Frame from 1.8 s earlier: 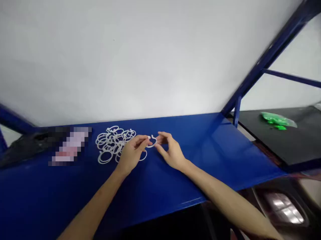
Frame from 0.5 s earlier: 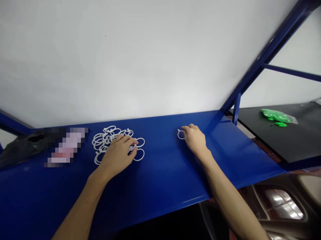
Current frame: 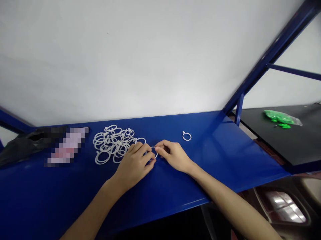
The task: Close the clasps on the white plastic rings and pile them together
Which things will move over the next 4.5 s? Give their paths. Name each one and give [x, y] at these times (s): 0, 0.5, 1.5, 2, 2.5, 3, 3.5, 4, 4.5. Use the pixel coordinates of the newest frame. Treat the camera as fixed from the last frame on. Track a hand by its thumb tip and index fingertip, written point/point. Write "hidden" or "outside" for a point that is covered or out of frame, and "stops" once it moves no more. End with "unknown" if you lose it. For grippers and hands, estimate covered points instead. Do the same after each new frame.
white plastic ring: [152, 153] [154, 146] [173, 136] [188, 133] [190, 135] stops
white plastic ring: [141, 142] [141, 142] [141, 142] [146, 141] [155, 143] [153, 152] [157, 149] [188, 133] [188, 135]
left hand: [150, 158]/[150, 160] [148, 144]/[147, 143] [145, 148]/[145, 142] [145, 146]/[145, 146] [149, 147]/[149, 141] [151, 147]/[152, 148] [148, 145]/[150, 143] [133, 145]/[133, 144] [138, 147]/[136, 147]
right hand: [159, 145]/[158, 148] [159, 143]/[157, 140] [176, 133]/[173, 132] [183, 129]/[184, 125] [160, 143]/[158, 138] [157, 150]/[156, 153] [160, 146]/[156, 146] [187, 128]/[187, 125] [162, 144]/[160, 140]

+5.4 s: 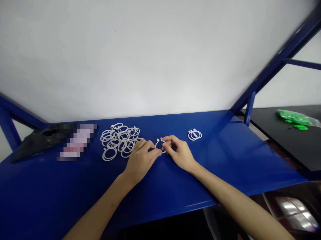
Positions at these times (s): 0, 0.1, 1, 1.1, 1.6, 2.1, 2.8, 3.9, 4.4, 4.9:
white plastic ring: [160, 146] [160, 146] [163, 149] [168, 143] [190, 132] stops
white plastic ring: hidden hidden hidden hidden [141, 143] [145, 141] [158, 146] [194, 127] stops
left hand: [159, 151]/[160, 154] [160, 152]/[162, 151] [159, 148]/[158, 150] [156, 145]/[155, 144] [141, 143]/[143, 139] [146, 143]/[146, 145] [153, 143]/[154, 143] [145, 144]/[143, 144] [142, 142]/[141, 144] [155, 146]/[153, 149]
right hand: [163, 144]/[162, 140] [164, 143]/[164, 140] [163, 147]/[162, 150] [171, 139]/[169, 139] [194, 128]/[195, 127] [176, 135]/[174, 132] [161, 146]/[160, 144] [198, 125]/[196, 123] [197, 124]/[197, 124] [156, 152]/[155, 145]

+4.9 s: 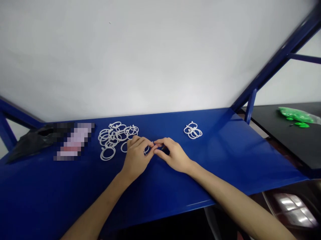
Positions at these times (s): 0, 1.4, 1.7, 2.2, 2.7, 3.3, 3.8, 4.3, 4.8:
white plastic ring: [148, 149] [156, 148] [158, 147] [156, 145] [157, 151] [193, 127] [191, 130] [191, 130] hidden
white plastic ring: hidden [149, 144] [151, 145] [151, 144] [151, 144] [150, 144] [150, 144] [156, 143] [157, 148]
left hand: [154, 145]/[152, 148] [152, 146]/[151, 139] [147, 146]/[149, 139] [152, 142]/[153, 145] [154, 148]/[154, 152] [151, 149]/[150, 143] [150, 151]/[149, 143] [153, 149]/[155, 142] [152, 143]/[153, 145]
right hand: [154, 151]/[154, 144] [159, 145]/[158, 144] [160, 143]/[158, 142] [159, 146]/[157, 148] [160, 151]/[157, 154] [193, 123]/[192, 121] [160, 148]/[156, 141] [161, 147]/[160, 146] [161, 143]/[159, 142]

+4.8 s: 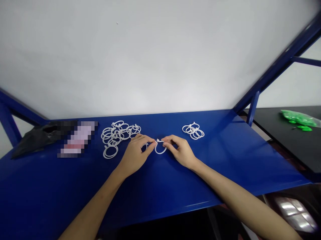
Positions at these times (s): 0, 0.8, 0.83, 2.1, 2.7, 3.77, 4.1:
white plastic ring: [160, 147] [161, 149] [161, 149] [193, 127] [193, 127] hidden hidden
white plastic ring: hidden hidden hidden [160, 143] [159, 151] [202, 128] [200, 128]
white plastic ring: hidden hidden hidden hidden hidden [143, 143] [137, 136]
left hand: [155, 143]/[156, 145] [158, 146]/[160, 147] [158, 146]/[160, 146] [158, 145]/[156, 133] [157, 145]/[159, 146] [140, 141]/[139, 135] [139, 135]/[135, 130]
right hand: [164, 143]/[161, 142] [164, 149]/[161, 151] [165, 147]/[162, 149] [164, 142]/[163, 141] [164, 151]/[162, 154] [203, 124]/[201, 123] [200, 125]/[200, 126]

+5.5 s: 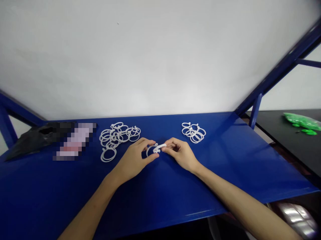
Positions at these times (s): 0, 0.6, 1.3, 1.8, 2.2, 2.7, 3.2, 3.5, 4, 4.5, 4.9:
white plastic ring: [160, 147] [161, 142] [161, 149] [160, 149] [160, 155] [192, 128] [198, 128] hidden hidden hidden hidden
white plastic ring: [151, 151] [147, 151] [150, 154] [150, 154] [150, 154] [150, 154] [152, 152] [156, 148] [158, 148] [159, 152] [161, 156]
left hand: [157, 153]/[156, 144] [151, 153]/[153, 145] [155, 149]/[157, 151] [156, 148]/[156, 146] [154, 150]/[158, 153] [149, 148]/[150, 141] [148, 146]/[147, 149] [148, 144]/[147, 148] [153, 145]/[150, 148] [156, 148]/[158, 151] [156, 153]/[158, 158]
right hand: [162, 148]/[163, 148] [163, 147]/[165, 146] [166, 149]/[160, 143] [162, 151]/[159, 143] [164, 153]/[158, 154] [191, 125]/[188, 123] [202, 123]/[203, 122] [167, 146]/[167, 139] [161, 152]/[164, 149] [164, 154]/[159, 153] [166, 156]/[160, 157]

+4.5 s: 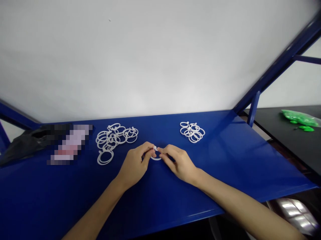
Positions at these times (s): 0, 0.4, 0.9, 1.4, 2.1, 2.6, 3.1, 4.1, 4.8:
white plastic ring: [156, 154] [159, 157] [196, 124] [194, 124] hidden hidden hidden hidden hidden
white plastic ring: hidden hidden hidden hidden [150, 138] [158, 148] [158, 155] [193, 126] hidden
white plastic ring: hidden hidden hidden hidden hidden hidden hidden [131, 137] [161, 148]
left hand: [154, 149]/[156, 152] [154, 154]/[156, 159] [143, 139]/[140, 133] [137, 141]/[136, 138] [148, 143]/[149, 144] [153, 145]/[153, 140] [154, 151]/[157, 156] [137, 141]/[136, 137] [158, 151]/[158, 154]
right hand: [162, 156]/[157, 155] [163, 157]/[158, 158] [195, 119]/[191, 117] [196, 121]/[194, 120] [168, 141]/[165, 138] [162, 148]/[162, 144] [163, 156]/[160, 161] [192, 121]/[191, 122] [161, 151]/[157, 141]

